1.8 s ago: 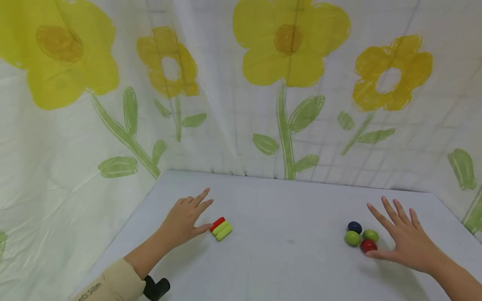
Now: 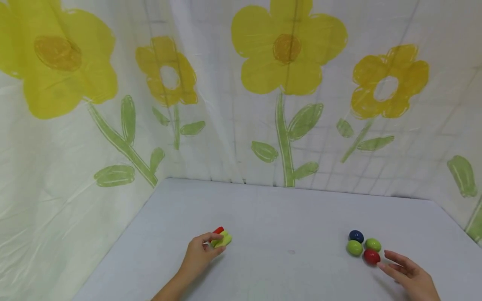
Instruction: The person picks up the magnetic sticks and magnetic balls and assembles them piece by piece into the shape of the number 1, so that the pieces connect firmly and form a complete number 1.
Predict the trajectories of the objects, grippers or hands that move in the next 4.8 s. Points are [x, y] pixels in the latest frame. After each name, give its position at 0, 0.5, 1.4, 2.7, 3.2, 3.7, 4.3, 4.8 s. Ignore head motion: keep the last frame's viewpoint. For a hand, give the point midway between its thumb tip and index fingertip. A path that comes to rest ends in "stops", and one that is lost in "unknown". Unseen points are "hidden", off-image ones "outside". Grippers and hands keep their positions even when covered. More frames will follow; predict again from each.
yellow-green magnetic stick: [224, 242] [223, 242] [225, 244] [224, 247] [229, 247] [243, 249] [262, 248] [272, 252]
red magnetic ball: [371, 257] [371, 257] [370, 256] [369, 255] [369, 253] [363, 246] [336, 234] [313, 226]
left hand: [221, 244] [220, 245] [221, 247] [222, 249] [228, 249] [242, 248] [260, 246] [270, 251]
right hand: [379, 257] [377, 257] [372, 255] [368, 254] [368, 252] [365, 244] [335, 233] [313, 226]

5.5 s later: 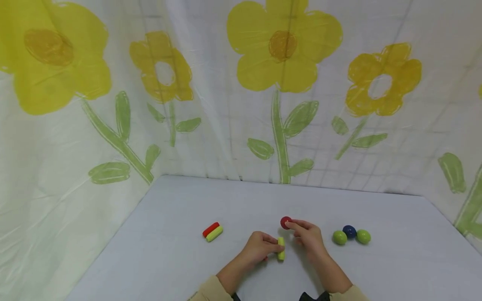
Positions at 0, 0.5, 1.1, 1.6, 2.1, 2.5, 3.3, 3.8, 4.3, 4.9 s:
red magnetic ball: [286, 222] [279, 226] [278, 228] [278, 228] [277, 230] stops
left hand: [278, 247] [277, 245] [276, 245] [277, 245] [276, 245] [276, 246] [273, 231] stops
right hand: [287, 222] [279, 225] [278, 227] [277, 228] [276, 230] [276, 228] [274, 230] [279, 226] [300, 225] [331, 227]

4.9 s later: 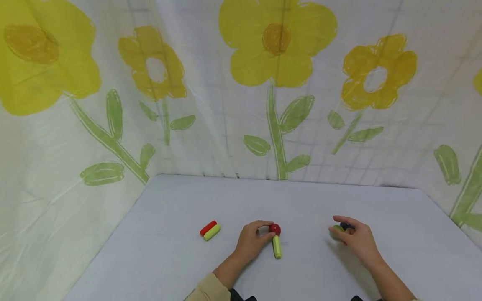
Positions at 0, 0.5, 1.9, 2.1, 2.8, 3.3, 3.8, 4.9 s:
green magnetic ball: [337, 232] [336, 232] [330, 240] [325, 243] [305, 255] [292, 264] [283, 268] [279, 264]
right hand: [328, 223] [332, 230] [325, 237] [321, 240] [301, 253] [287, 261] [277, 265] [275, 261]

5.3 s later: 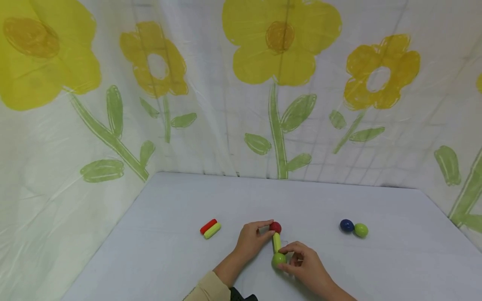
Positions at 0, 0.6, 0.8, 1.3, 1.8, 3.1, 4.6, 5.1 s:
yellow-green magnetic stick: [277, 243] [276, 238] [276, 236] [276, 228] [275, 224] stops
yellow-green magnetic stick: [212, 231] [212, 231] [212, 231] [212, 231] [212, 231] [213, 230] [229, 236] [247, 240]
red magnetic ball: [276, 227] [274, 223] [274, 221] [275, 215] [274, 211] stops
green magnetic ball: [279, 261] [277, 255] [276, 252] [277, 243] [276, 238] stops
left hand: [272, 227] [270, 225] [270, 225] [269, 227] [251, 224] [209, 234] [229, 237] [247, 240]
right hand: [275, 259] [274, 253] [273, 251] [274, 242] [272, 237] [272, 235] stops

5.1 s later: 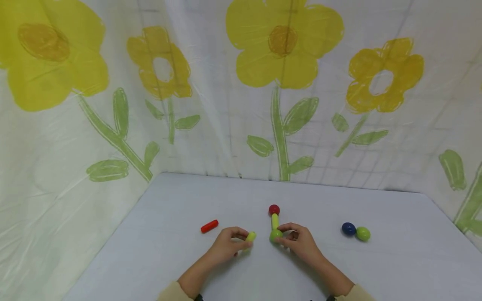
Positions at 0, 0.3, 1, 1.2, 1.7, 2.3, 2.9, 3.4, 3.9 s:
yellow-green magnetic stick: [249, 241] [258, 246] [273, 255] [274, 256] [273, 253] [273, 252] stops
left hand: [248, 241] [258, 244] [271, 253] stops

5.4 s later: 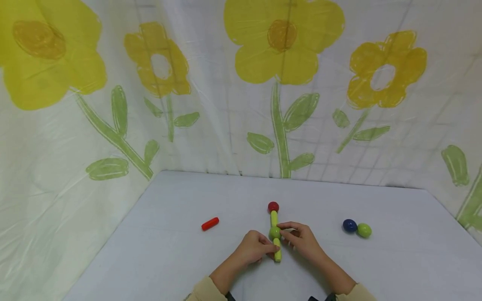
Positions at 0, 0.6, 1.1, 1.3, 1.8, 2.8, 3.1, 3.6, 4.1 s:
right hand: [276, 229] [294, 218] [319, 220] [327, 221] [349, 221] [367, 228] [364, 230] stops

